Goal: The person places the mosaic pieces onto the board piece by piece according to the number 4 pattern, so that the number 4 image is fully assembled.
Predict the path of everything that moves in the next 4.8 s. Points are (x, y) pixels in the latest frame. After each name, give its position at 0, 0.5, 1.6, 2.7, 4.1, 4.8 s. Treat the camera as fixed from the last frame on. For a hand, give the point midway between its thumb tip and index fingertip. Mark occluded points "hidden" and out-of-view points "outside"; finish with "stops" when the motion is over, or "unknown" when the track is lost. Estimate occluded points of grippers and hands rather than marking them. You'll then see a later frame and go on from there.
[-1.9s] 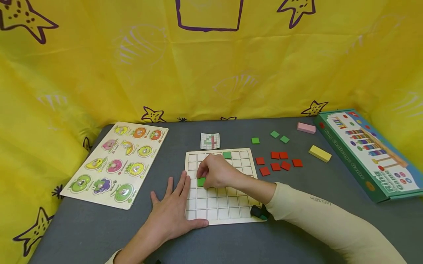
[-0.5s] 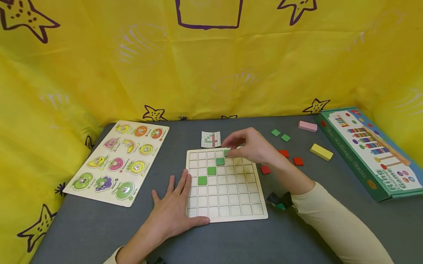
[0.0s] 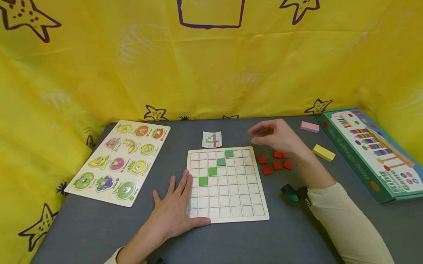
mint green square tile: (287, 138) (287, 138) (287, 138) (286, 139) (249, 150) (226, 168)
right hand: (249, 138) (268, 130) (285, 137) (287, 138) (248, 151) (225, 170)

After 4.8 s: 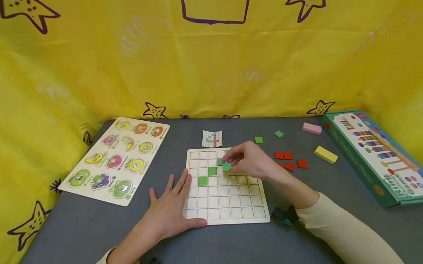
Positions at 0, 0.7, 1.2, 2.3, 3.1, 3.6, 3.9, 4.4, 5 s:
mint green square tile: (227, 167) (212, 177) (205, 186) (202, 191) stops
right hand: (225, 169) (210, 181) (203, 189) (203, 192) (207, 175) (229, 146) (244, 131) (256, 127) (257, 136)

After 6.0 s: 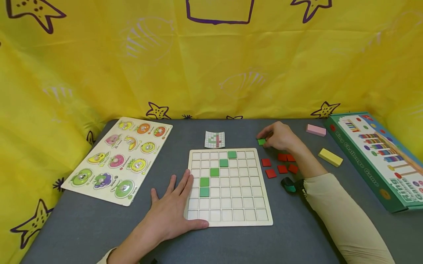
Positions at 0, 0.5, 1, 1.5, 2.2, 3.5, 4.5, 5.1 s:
light green square tile: (262, 142) (262, 142) (260, 141) (252, 144) (237, 158) (216, 188) (215, 191) (215, 192)
right hand: (260, 143) (261, 143) (259, 142) (250, 144) (235, 160) (215, 192) (214, 194) (217, 184)

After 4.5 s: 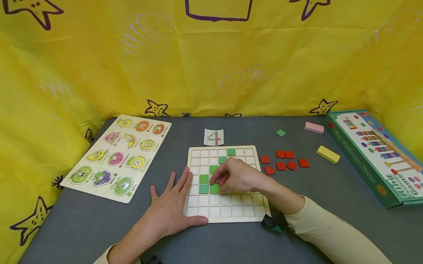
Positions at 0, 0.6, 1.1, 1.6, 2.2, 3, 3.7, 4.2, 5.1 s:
right hand: (214, 191) (216, 181) (242, 152) (267, 132) (276, 133) (280, 134) (279, 133) (277, 133) (274, 138)

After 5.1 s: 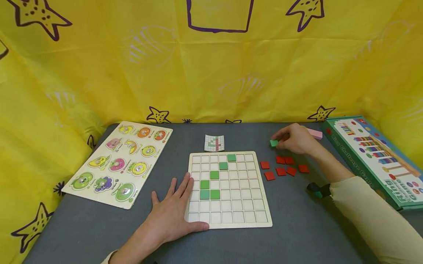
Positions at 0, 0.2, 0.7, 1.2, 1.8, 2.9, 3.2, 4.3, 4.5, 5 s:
mint green square tile: (274, 143) (270, 145) (260, 154) (247, 165) (233, 180) (226, 191) stops
right hand: (273, 144) (270, 146) (259, 155) (245, 167) (232, 182) (225, 195) (225, 196) (228, 192) (233, 183) (256, 164)

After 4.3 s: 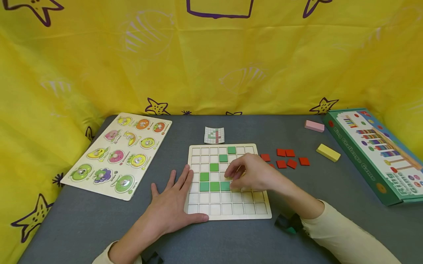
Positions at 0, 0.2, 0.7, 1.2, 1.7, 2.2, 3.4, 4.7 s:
red square tile: (266, 157) (266, 157) (266, 157) (266, 157) (266, 157) (265, 158) (263, 152) (233, 157)
right hand: (228, 184) (233, 175) (257, 157) (263, 157) (264, 158) (264, 159) (261, 153) (231, 159)

